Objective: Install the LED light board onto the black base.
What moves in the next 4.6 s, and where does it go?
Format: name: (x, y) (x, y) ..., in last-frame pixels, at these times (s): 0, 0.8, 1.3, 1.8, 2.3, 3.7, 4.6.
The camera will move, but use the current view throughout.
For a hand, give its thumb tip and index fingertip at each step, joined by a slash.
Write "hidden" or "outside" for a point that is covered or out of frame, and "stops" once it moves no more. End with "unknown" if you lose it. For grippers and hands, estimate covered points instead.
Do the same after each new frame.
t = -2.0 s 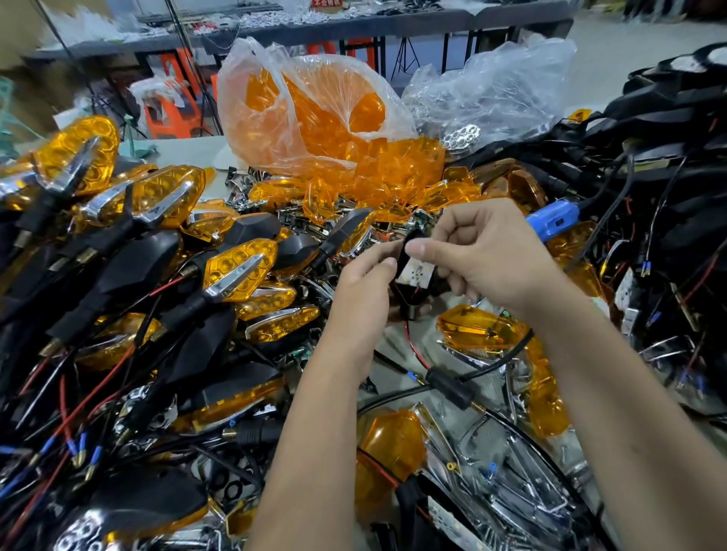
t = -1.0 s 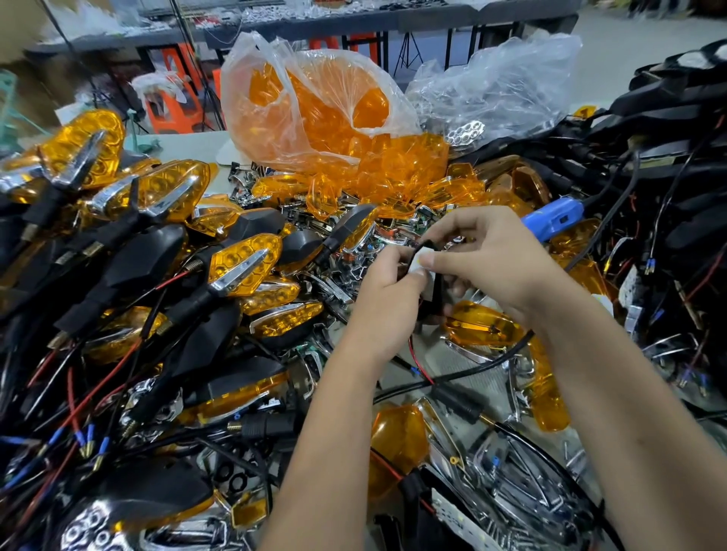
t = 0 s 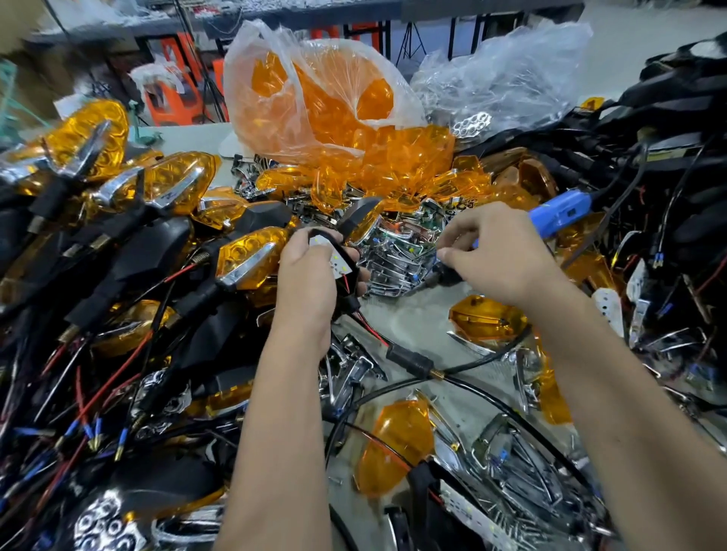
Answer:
black lamp base with cable: (340, 276) (342, 256) (356, 262) (406, 288) (407, 283) (410, 275) (414, 275)
white LED light board: (334, 257) (324, 245) (337, 246) (400, 275) (401, 269) (396, 261) (399, 260)
chrome reflector: hidden hidden (359, 214) (473, 161) (465, 224) (450, 235) (453, 233)
left hand: (322, 252)/(340, 241) (325, 239)/(346, 239) (330, 247)/(352, 251) (394, 262)/(413, 263) (401, 250)/(424, 241) (378, 246)/(398, 238) (381, 242)/(398, 234)
right hand: (441, 250)/(440, 253) (308, 221)/(300, 192) (377, 231)/(386, 210) (449, 168)/(469, 200) (456, 206)/(431, 195) (409, 260)/(413, 247) (412, 259)/(413, 243)

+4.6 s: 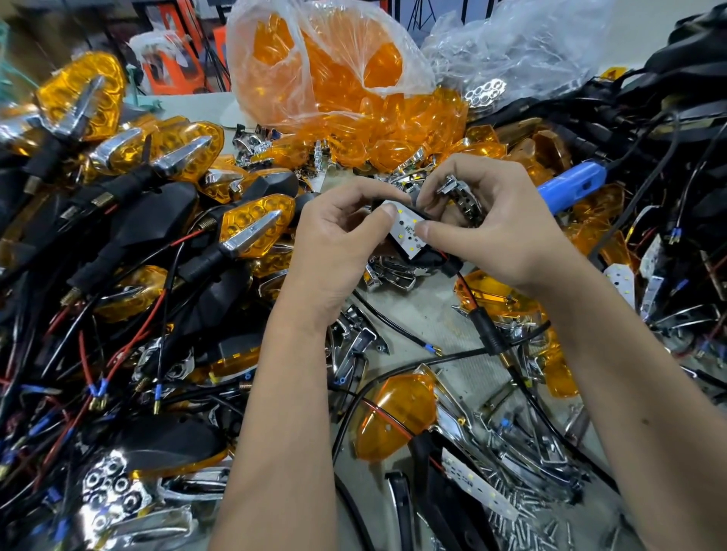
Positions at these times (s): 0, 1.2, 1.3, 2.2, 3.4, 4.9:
black lamp base with cable: (420, 244) (421, 249) (421, 250) (416, 232) (412, 218) (417, 209)
white LED light board: (406, 228) (405, 232) (404, 232) (402, 218) (421, 225) (424, 198)
chrome reflector: (462, 200) (460, 201) (459, 202) (468, 191) (471, 187) (485, 172)
left hand: (387, 210)/(405, 201) (388, 213)/(404, 200) (386, 214)/(402, 203) (381, 201)/(393, 188) (423, 209)/(420, 208) (413, 197)/(418, 225)
right hand: (419, 228)/(421, 210) (415, 230)/(420, 214) (415, 232)/(420, 216) (422, 198)/(425, 211) (430, 194)/(435, 203) (446, 164)/(447, 186)

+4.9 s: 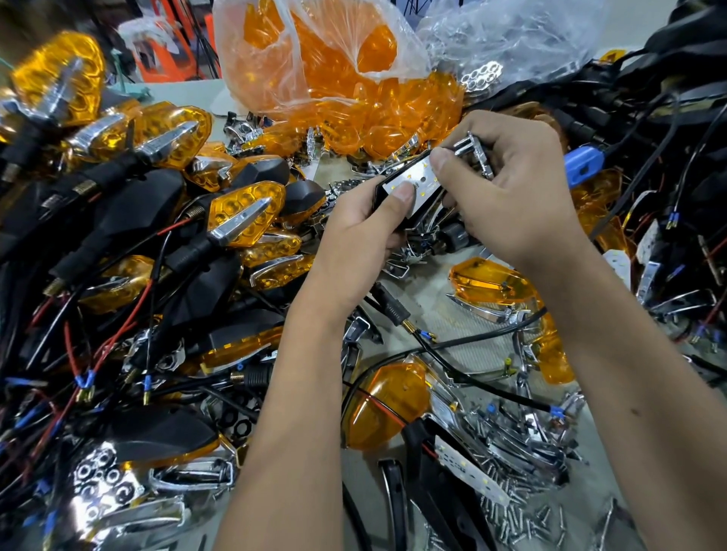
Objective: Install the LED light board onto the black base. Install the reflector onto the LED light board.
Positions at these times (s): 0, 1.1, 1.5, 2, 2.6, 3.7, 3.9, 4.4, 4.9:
black lamp base with cable: (409, 195) (410, 197) (418, 248) (419, 269) (385, 238) (370, 228) (370, 236) (365, 240) (357, 232)
white LED light board: (416, 184) (415, 187) (425, 236) (420, 254) (378, 224) (366, 211) (355, 203) hidden hidden
chrome reflector: (478, 156) (480, 155) (464, 188) (453, 201) (429, 178) (396, 184) (381, 204) (366, 214) (362, 213)
left hand: (405, 183)/(410, 212) (407, 184)/(415, 210) (424, 234)/(436, 221) (418, 241)/(442, 229) (374, 219)/(396, 209) (364, 204)/(378, 189) (365, 204)/(380, 179) (356, 196)/(376, 184) (361, 188)/(374, 189)
right hand: (438, 147)/(440, 171) (436, 154)/(440, 174) (427, 204)/(433, 220) (420, 216)/(424, 230) (430, 187)/(403, 168) (398, 195)/(420, 194) (388, 215)/(407, 211) (381, 223)/(396, 217) (378, 226)/(401, 206)

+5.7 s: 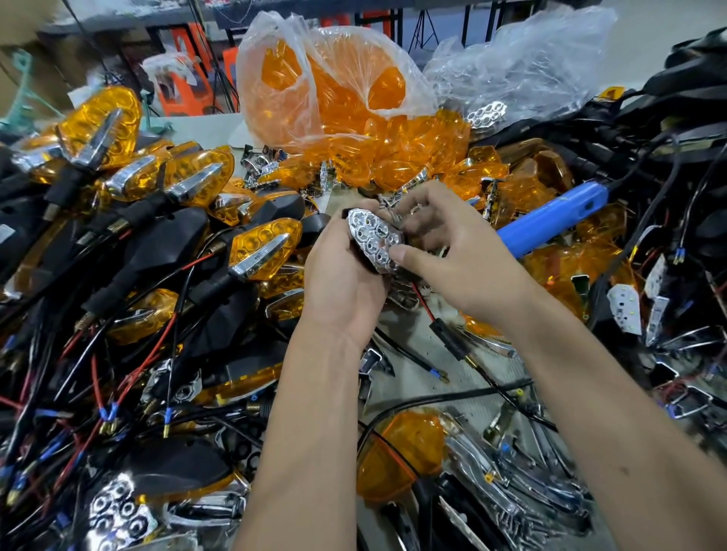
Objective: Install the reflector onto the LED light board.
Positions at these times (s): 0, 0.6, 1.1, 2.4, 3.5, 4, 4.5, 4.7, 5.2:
black lamp base with cable: (369, 252) (376, 255) (379, 250) (400, 282) (411, 283) (416, 256) (410, 258) (418, 262) (402, 273)
chrome reflector: (375, 239) (383, 239) (384, 235) (404, 242) (407, 258) (411, 234) (400, 238) (406, 239) (394, 244)
left hand: (372, 215)/(387, 209) (368, 220)/(385, 212) (363, 210)/(394, 207) (400, 218)/(394, 239) (385, 228)/(412, 229) (381, 206)/(398, 209) (393, 209)/(384, 255) (397, 208)/(387, 250) (395, 224)/(404, 225)
right hand: (392, 249)/(398, 224) (379, 245)/(394, 225) (380, 240)/(404, 220) (395, 268)/(409, 234) (393, 267)/(408, 240) (405, 252)/(417, 233) (407, 250)/(411, 258) (420, 236)/(421, 257) (481, 249)/(493, 269)

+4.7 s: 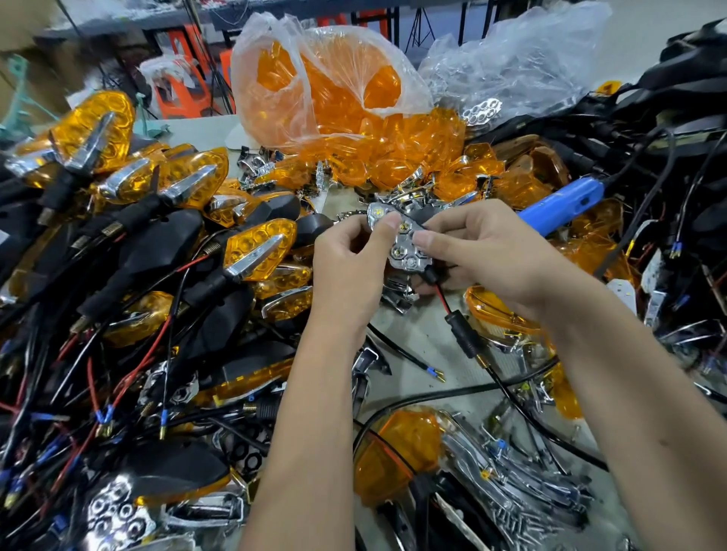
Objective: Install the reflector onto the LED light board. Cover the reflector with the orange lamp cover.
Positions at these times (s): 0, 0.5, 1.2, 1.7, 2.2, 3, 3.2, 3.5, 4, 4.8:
black lamp base with cable: (413, 261) (398, 272) (339, 268) (355, 276) (389, 282) (396, 283) (397, 285) (402, 283) (420, 256) (448, 236)
chrome reflector: (401, 239) (389, 243) (333, 237) (350, 247) (379, 254) (391, 252) (392, 246) hidden hidden hidden
orange lamp cover: (498, 310) (498, 310) (489, 249) (479, 246) (426, 244) (415, 248) (409, 254) (414, 257) (435, 236) (472, 230)
left hand: (392, 207)/(382, 249) (391, 224)/(399, 224) (337, 221)/(347, 218) (354, 228)/(361, 227) (385, 240)/(395, 218) (384, 221)/(419, 220) (378, 199)/(425, 214) (381, 187)/(441, 217) (411, 182)/(430, 200) (434, 225)/(446, 231)
right hand: (415, 235)/(417, 256) (477, 248)/(489, 267) (473, 272)/(500, 274) (466, 242)/(441, 214) (405, 277)/(395, 231) (405, 203)/(395, 191) (391, 219)/(388, 195) (394, 217)/(390, 206) (443, 188)/(418, 199) (485, 163)/(459, 189)

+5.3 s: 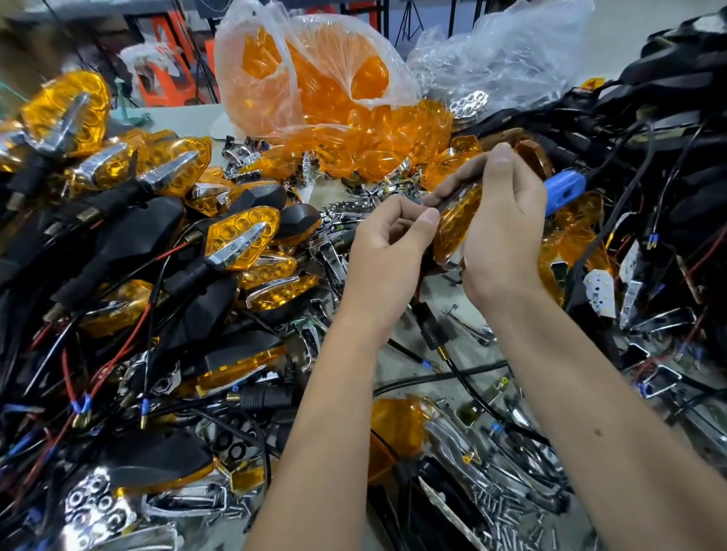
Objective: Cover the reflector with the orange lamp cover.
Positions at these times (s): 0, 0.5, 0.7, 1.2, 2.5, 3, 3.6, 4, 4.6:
black lamp base with cable: (437, 222) (446, 223) (453, 211) (458, 225) (454, 211) (465, 212) (450, 203) (466, 206) (465, 212)
orange lamp cover: (457, 222) (471, 219) (475, 211) (488, 223) (466, 227) (486, 220) (471, 207) (485, 211) (489, 211)
left hand: (429, 209)/(427, 238) (470, 227)/(443, 237) (469, 223)/(441, 228) (472, 270)/(460, 202) (453, 256)/(441, 201) (457, 226)/(454, 197) (454, 224)/(449, 200) (470, 227)/(463, 219) (474, 231)/(459, 219)
right hand: (496, 152)/(458, 178) (518, 144)/(479, 193) (518, 148)/(474, 179) (515, 171)/(474, 195) (520, 153)/(473, 183) (552, 144)/(482, 189) (530, 145)/(461, 188) (543, 161)/(485, 213) (537, 152)/(470, 187)

